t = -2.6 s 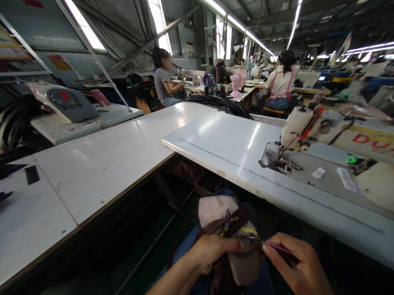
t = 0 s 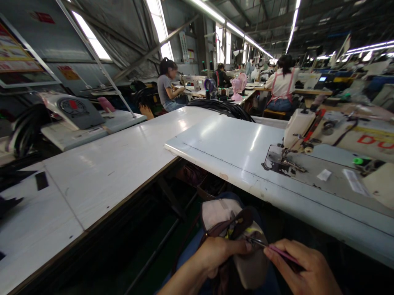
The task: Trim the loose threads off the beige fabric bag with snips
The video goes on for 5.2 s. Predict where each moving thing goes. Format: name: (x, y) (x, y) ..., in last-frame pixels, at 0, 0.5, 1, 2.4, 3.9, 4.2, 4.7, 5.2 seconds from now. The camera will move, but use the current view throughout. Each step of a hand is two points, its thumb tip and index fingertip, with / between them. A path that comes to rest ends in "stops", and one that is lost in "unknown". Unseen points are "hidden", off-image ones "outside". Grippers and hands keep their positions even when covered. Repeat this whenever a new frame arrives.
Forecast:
pink thread snips: (271, 248) (269, 244) (258, 252) (331, 245) (277, 236) (274, 243) (274, 243) (270, 237)
left hand: (252, 250)/(252, 236) (253, 250)/(253, 243) (264, 265)/(261, 251) (248, 238)/(247, 233) (246, 235)/(248, 229) (243, 230)/(243, 224) (242, 225)/(241, 221) (240, 223)/(243, 222)
right hand: (268, 256)/(268, 260) (261, 245)/(268, 260) (270, 250)/(268, 250) (356, 244)/(330, 263) (277, 244)/(275, 248) (273, 250)/(271, 249) (271, 247)/(272, 253) (263, 239)/(267, 250)

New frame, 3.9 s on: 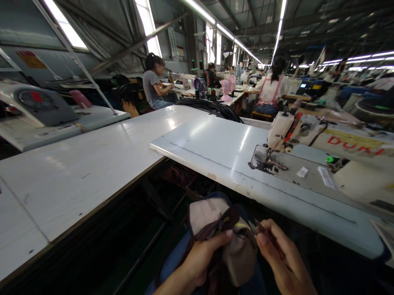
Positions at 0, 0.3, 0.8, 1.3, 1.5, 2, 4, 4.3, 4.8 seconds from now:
beige fabric bag with brown straps: (224, 236) (222, 237) (223, 237) (222, 237) (222, 237) (223, 239) (208, 233) stops
pink thread snips: (259, 231) (256, 238) (256, 238) (253, 233) (252, 233) (251, 230) (233, 229) (236, 223) (246, 239)
left hand: (230, 232)/(233, 227) (228, 228)/(229, 222) (227, 224)/(227, 220) (225, 222)/(229, 220) (225, 222)/(231, 222) (237, 243)/(240, 227) (211, 226)/(200, 225) (218, 238)/(198, 238) (218, 241)/(202, 240)
right hand: (258, 239)/(256, 242) (255, 245)/(253, 244) (253, 242)/(254, 247) (247, 235)/(250, 245) (249, 232)/(250, 241) (241, 230)/(243, 235) (224, 230)/(223, 228) (226, 225)/(225, 227) (240, 246)/(242, 249)

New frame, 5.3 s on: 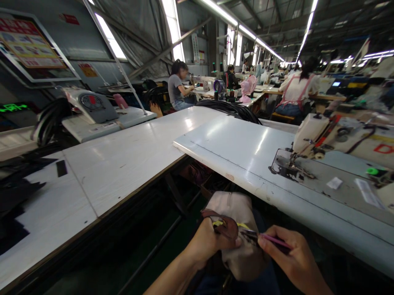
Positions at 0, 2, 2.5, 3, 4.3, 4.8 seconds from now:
pink thread snips: (267, 238) (274, 217) (267, 227) (256, 232) (269, 238) (266, 235)
left hand: (243, 244)/(229, 237) (239, 227)/(227, 223) (246, 243)/(223, 238) (247, 232)/(236, 236) (249, 238)/(240, 242) (246, 239)/(239, 242)
right hand: (260, 242)/(264, 252) (270, 226)/(266, 216) (260, 222)/(261, 233) (256, 231)/(247, 223) (263, 237)/(264, 245) (259, 234)/(261, 243)

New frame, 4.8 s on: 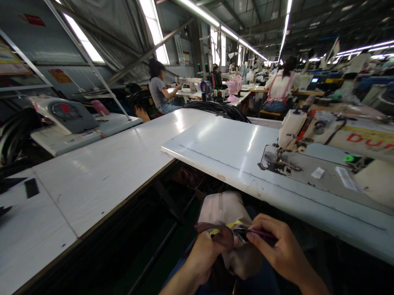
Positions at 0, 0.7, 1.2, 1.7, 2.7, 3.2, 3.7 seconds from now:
beige fabric bag with brown straps: (229, 231) (228, 228) (227, 231) (226, 227) (223, 204) (217, 189) (211, 176)
pink thread snips: (256, 233) (276, 219) (253, 217) (263, 228) (251, 212) (251, 191) (250, 168)
left hand: (237, 240)/(231, 243) (230, 229)/(230, 225) (228, 229)/(227, 226) (226, 218)/(225, 212) (235, 208)/(229, 203) unknown
right hand: (249, 233)/(252, 242) (261, 221)/(261, 219) (242, 218)/(245, 227) (253, 233)/(252, 228) (242, 210)/(239, 212) unknown

